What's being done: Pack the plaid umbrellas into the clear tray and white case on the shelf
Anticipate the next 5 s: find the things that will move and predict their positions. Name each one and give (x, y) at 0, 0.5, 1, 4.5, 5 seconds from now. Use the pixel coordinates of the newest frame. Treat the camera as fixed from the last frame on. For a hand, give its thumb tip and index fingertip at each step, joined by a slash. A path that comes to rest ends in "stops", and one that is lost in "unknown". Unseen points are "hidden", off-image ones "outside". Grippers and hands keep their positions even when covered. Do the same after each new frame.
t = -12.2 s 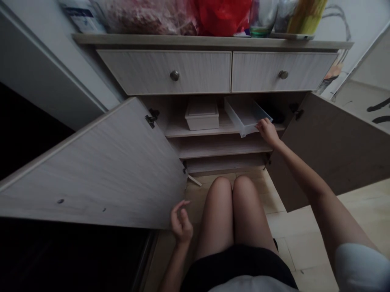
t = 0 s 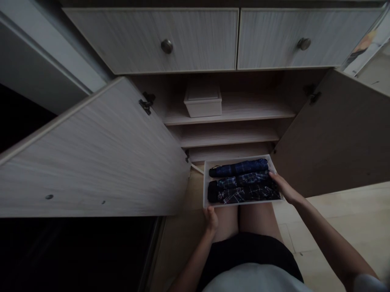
clear plastic tray: (241, 181) (242, 178) (242, 179) (279, 157) (275, 159)
blue plaid folded umbrella: (239, 168) (241, 165) (241, 166) (277, 145) (270, 148)
navy and white plaid folded umbrella: (242, 180) (243, 178) (243, 178) (278, 157) (273, 159)
black and white plaid folded umbrella: (244, 193) (245, 191) (245, 191) (280, 169) (275, 171)
right hand: (269, 172)/(260, 170) (268, 167)/(259, 166) (268, 165)/(258, 167) (310, 154)/(297, 153) (297, 153)/(284, 154)

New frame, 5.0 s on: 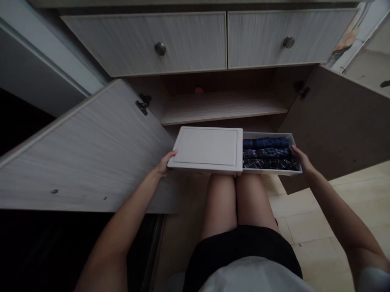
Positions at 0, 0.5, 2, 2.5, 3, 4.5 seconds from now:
white plastic case: hidden (223, 152) (227, 142) (221, 104) (220, 103) (219, 96)
right hand: (288, 146)/(277, 147) (267, 144)/(257, 149) (256, 137)/(248, 143) (250, 89)/(243, 102) unknown

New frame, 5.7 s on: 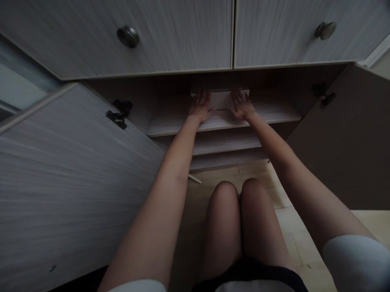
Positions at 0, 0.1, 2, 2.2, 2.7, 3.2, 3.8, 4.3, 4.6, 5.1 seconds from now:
left-hinged wood-grain cabinet door: (70, 191) (70, 191) (71, 198) (77, 197) (108, 183) (168, 150) (177, 133) (177, 126) (176, 125) (178, 128)
right-hinged wood-grain cabinet door: (347, 144) (347, 144) hidden (354, 148) (350, 150) (307, 131) (286, 123) (283, 120) stops
left hand: (215, 109)/(210, 93) (216, 108)/(210, 93) outside/(20, 266) (37, 285)/(40, 277) (102, 255)/(112, 248) (202, 184)/(203, 173) (228, 130)/(229, 132) (229, 118)/(229, 121) (229, 116)/(228, 119) (220, 142)/(214, 136)

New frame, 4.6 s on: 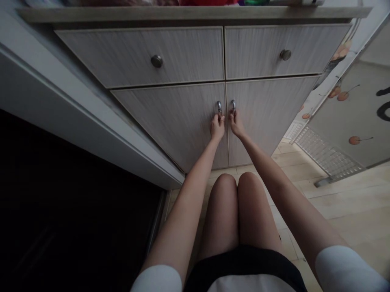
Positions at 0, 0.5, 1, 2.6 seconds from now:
left hand: (224, 116)/(223, 119) (216, 136)/(211, 132) (206, 143)/(205, 131) (221, 122)/(219, 125)
right hand: (229, 112)/(227, 111) (240, 132)/(244, 126) (244, 141)/(242, 123) unknown

